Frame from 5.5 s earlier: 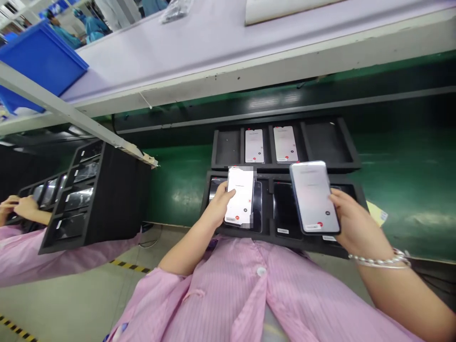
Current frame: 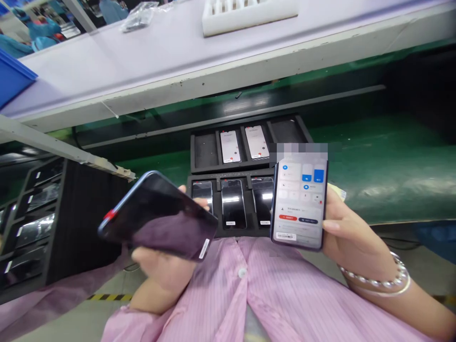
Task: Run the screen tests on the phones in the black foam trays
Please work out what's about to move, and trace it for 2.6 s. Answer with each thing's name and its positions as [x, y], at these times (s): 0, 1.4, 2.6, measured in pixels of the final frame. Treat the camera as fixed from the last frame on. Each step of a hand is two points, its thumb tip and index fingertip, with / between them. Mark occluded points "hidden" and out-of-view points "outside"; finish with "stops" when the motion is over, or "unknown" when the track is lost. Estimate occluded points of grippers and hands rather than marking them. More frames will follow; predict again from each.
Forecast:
smartphone with barcode sticker: [160, 219] [234, 209] [208, 148]
smartphone with barcode sticker: [300, 199] [289, 199] [285, 140]
left hand: [136, 233]/[176, 191] [243, 241]/[222, 192] [212, 138]/[205, 136]
right hand: [314, 215]/[298, 183] [282, 230]/[288, 175] [287, 125]/[289, 121]

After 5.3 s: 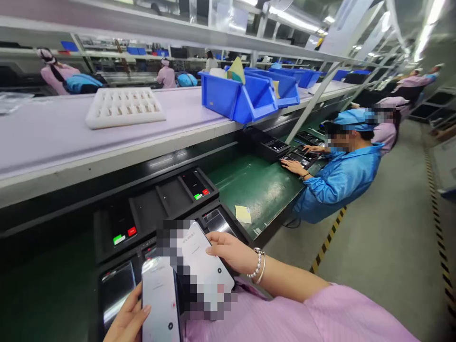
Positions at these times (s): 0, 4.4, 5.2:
smartphone with barcode sticker: hidden [68, 333] [144, 271]
smartphone with barcode sticker: [204, 266] [207, 211] hidden
right hand: [205, 249]/[204, 243] [214, 226]/[203, 205] unknown

